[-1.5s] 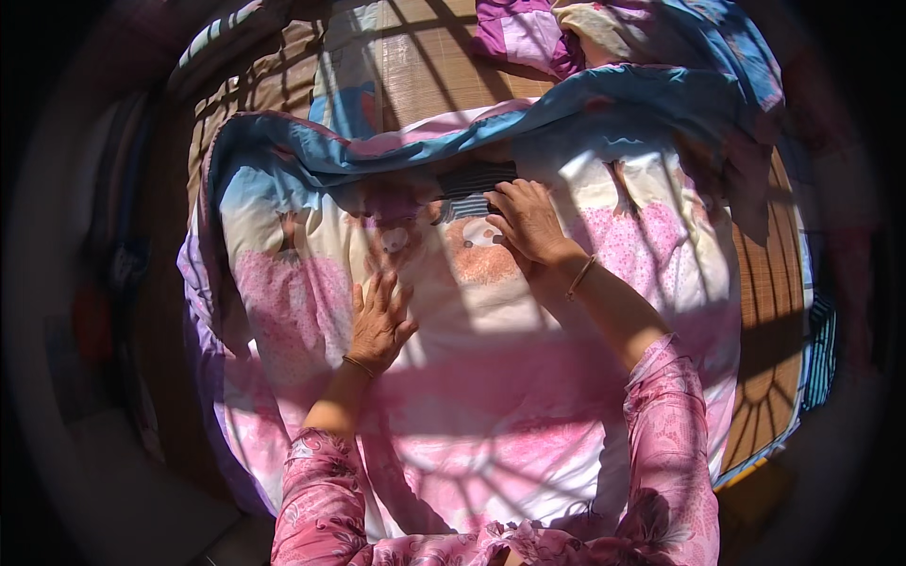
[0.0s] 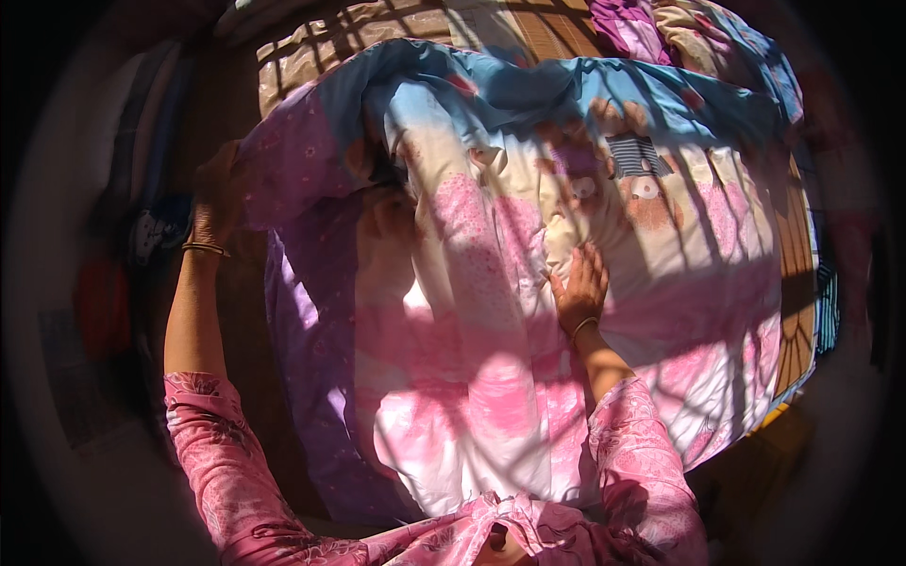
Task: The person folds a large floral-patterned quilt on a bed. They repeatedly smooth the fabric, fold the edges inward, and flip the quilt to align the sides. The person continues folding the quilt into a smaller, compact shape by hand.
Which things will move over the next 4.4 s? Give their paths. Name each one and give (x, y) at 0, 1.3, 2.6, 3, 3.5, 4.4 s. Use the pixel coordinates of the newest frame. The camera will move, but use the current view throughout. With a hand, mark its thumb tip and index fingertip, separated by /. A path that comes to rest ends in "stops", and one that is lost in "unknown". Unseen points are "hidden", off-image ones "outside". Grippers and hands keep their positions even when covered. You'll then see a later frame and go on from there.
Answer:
pink floral quilt with purple and blue borders: (524, 297) (485, 338) (437, 436) (464, 434) (502, 409) (442, 391)
left hand: (250, 161)/(248, 146) (294, 439)/(281, 435) (311, 503)/(308, 498) (286, 496)/(286, 493) (281, 485)/(275, 483) (256, 428)/(255, 419)
right hand: (555, 276)/(580, 248) (557, 249)/(577, 224) (479, 493)/(480, 466) (441, 498)/(445, 473) (463, 501)/(463, 481) (468, 473)/(479, 452)

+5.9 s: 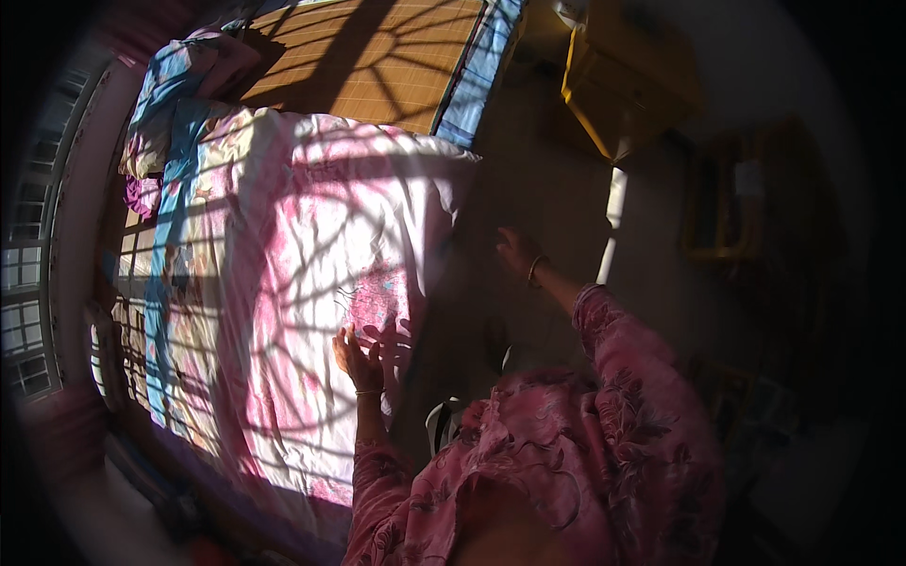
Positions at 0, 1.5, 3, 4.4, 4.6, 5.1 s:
pink floral quilt with purple and blue borders: (276, 297) (255, 219) (216, 202) (247, 238) (250, 240) (255, 246)
bunched blue, cream and pink bedding: (177, 85) (177, 85) (177, 85) (177, 85) (177, 85) (198, 79)
left hand: (380, 341)/(352, 325) (285, 252)/(273, 272) (262, 179)/(248, 172) (206, 224)/(192, 226) stops
right hand: (497, 247)/(499, 229) (423, 155)/(431, 155) (244, 114)/(252, 116) (205, 134)/(195, 131) (205, 136)/(197, 131) (234, 89)/(230, 89)

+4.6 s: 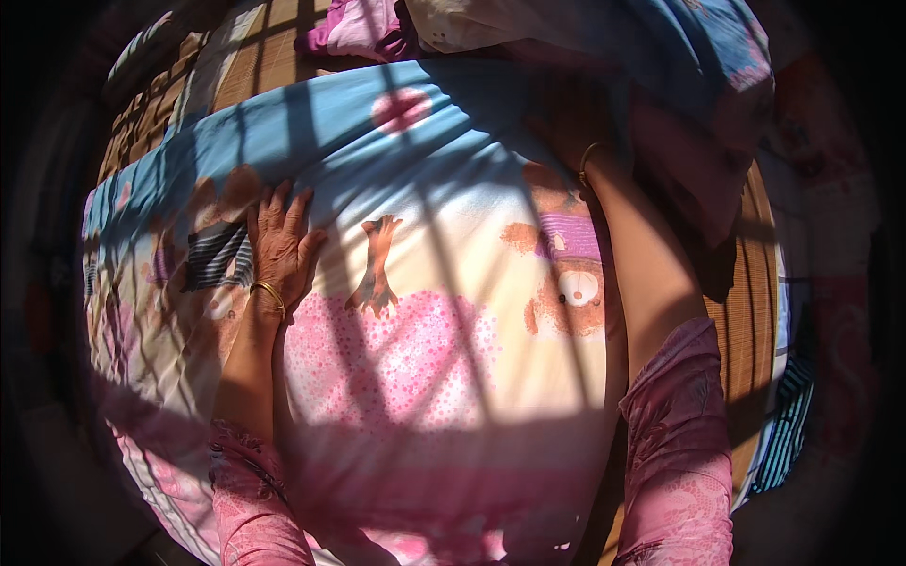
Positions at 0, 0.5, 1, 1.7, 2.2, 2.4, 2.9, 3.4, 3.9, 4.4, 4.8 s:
pink floral quilt with purple and blue borders: (333, 389) (333, 374) (344, 390) (264, 383) (281, 434) (289, 453) (293, 502) (306, 524) (331, 528) (321, 537) (308, 504)
bunched blue, cream and pink bedding: (651, 64) (652, 54) (638, 29) (682, 86) stops
left hand: (321, 233)/(305, 192) (324, 229)/(305, 191) (331, 221)/(313, 185) (344, 217)/(327, 181) (282, 390)/(259, 349) (226, 390)/(210, 358) (246, 481)/(221, 454) (303, 547)/(285, 528) outside outside outside/(284, 565)
right hand: (532, 117)/(539, 86) (640, 153)/(636, 134) (663, 135)/(656, 132) (451, 435)/(449, 384) (431, 437)/(432, 396) (430, 433)/(428, 396) (436, 403)/(424, 376) outside outside/(556, 563) outside (563, 559)/(563, 565)

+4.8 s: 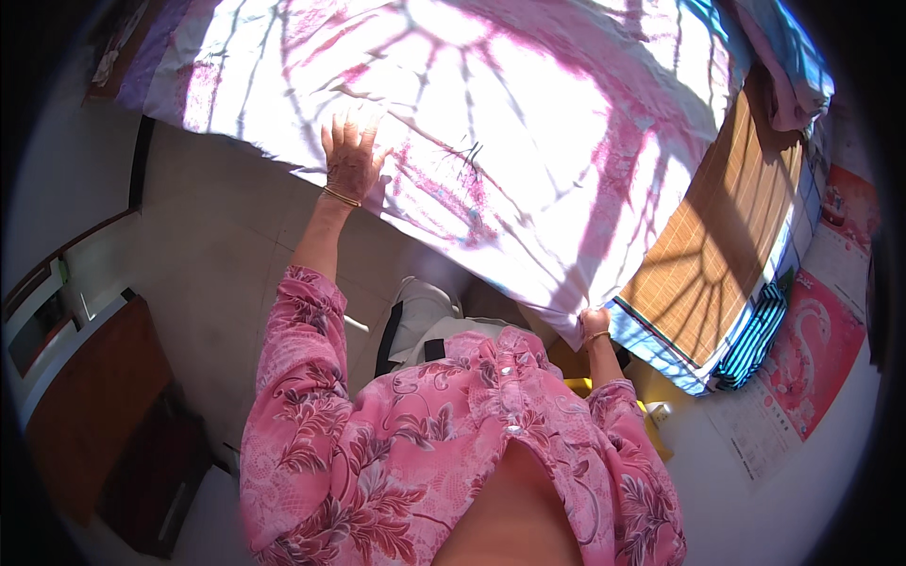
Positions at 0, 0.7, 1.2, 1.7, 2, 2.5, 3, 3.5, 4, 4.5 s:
pink floral quilt with purple and blue borders: (453, 78) (367, 10) (287, 1) outside outside outside outside outside outside outside
left hand: (387, 150)/(381, 113) (322, 171)/(317, 139) (237, 120)/(221, 97) (255, 140)/(257, 140) (247, 139)/(244, 147) (235, 142)/(234, 143) (245, 144)/(250, 138) (256, 133)/(248, 141) (240, 164)/(243, 154) (230, 152)/(235, 150)
right hand: (582, 309)/(581, 315) (519, 220)/(538, 188) (286, 96)/(279, 66) (276, 90)/(289, 60) (287, 35)/(285, 14) (290, 45)/(284, 41) (299, 39)/(297, 34) (313, 14)/(311, 12) (323, 7)/(322, 5) (298, 15)/(291, 7)

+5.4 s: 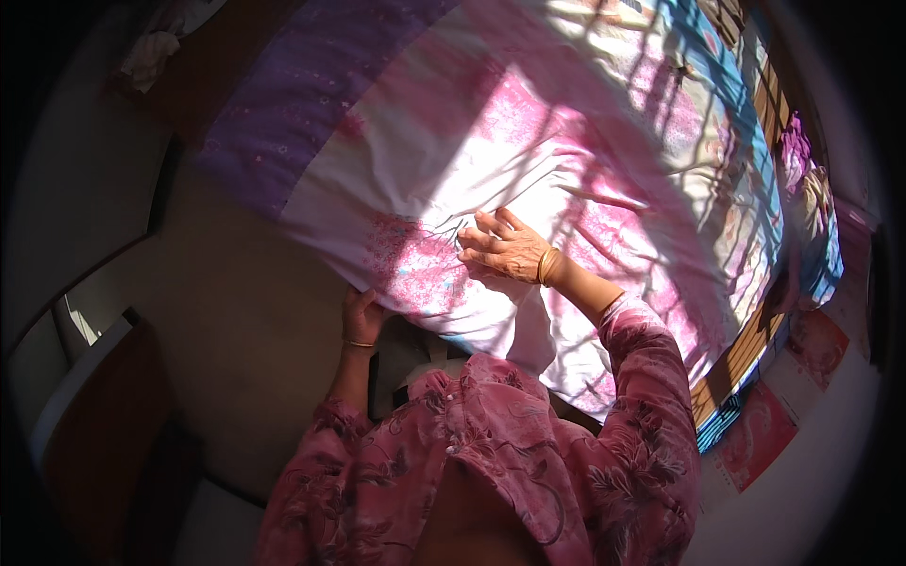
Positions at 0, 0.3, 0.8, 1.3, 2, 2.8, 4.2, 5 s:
pink floral quilt with purple and blue borders: (566, 149) (549, 134) (518, 107) (497, 74) (537, 75) (526, 101) (505, 119) (459, 142)
left hand: (376, 291)/(374, 265) (363, 283)/(368, 258) (290, 214)/(296, 193) (268, 184)/(275, 168) (226, 143)/(233, 144) (240, 128)/(241, 134) (317, 28)/(328, 25) (294, 43)/(298, 47)
right hand: (489, 262)/(467, 241) (454, 127)/(454, 93) (407, 142)/(405, 111) (349, 142)/(341, 106) (308, 151)/(306, 118) (228, 163)/(243, 141) (223, 153)/(229, 153) (231, 169)/(233, 169)

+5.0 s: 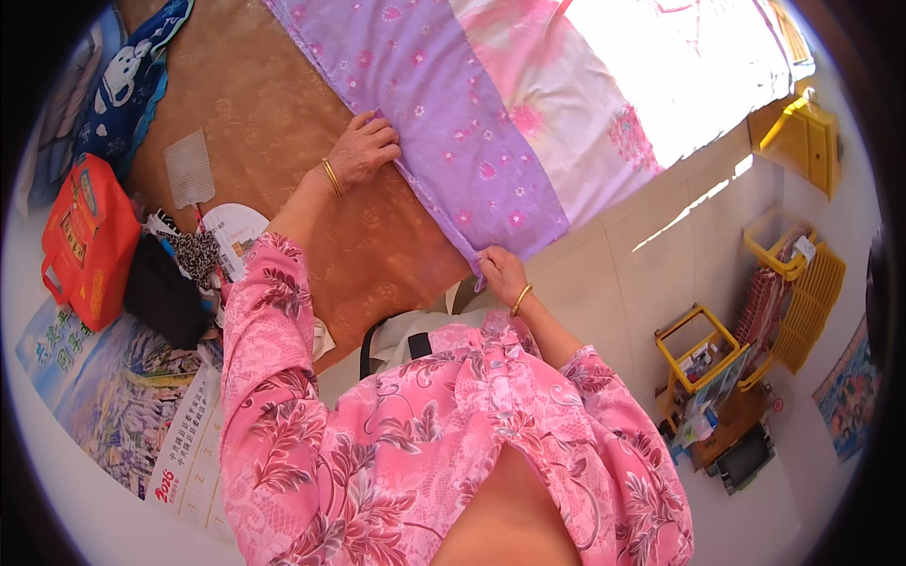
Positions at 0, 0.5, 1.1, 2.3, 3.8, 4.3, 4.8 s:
pink floral quilt with purple and blue borders: (580, 50) (592, 62) (600, 54) (577, 19) (546, 2) outside outside
left hand: (383, 156)/(393, 152) (427, 121)/(424, 120) (465, 98)/(454, 90) (405, 142)/(407, 138) (296, 33)/(295, 46) outside outside
right hand: (481, 261)/(479, 260) (503, 243)/(497, 246) (562, 197)/(557, 198) (485, 265)/(487, 264) (459, 280)/(461, 277) (453, 282)/(457, 280) (453, 284)/(458, 283)

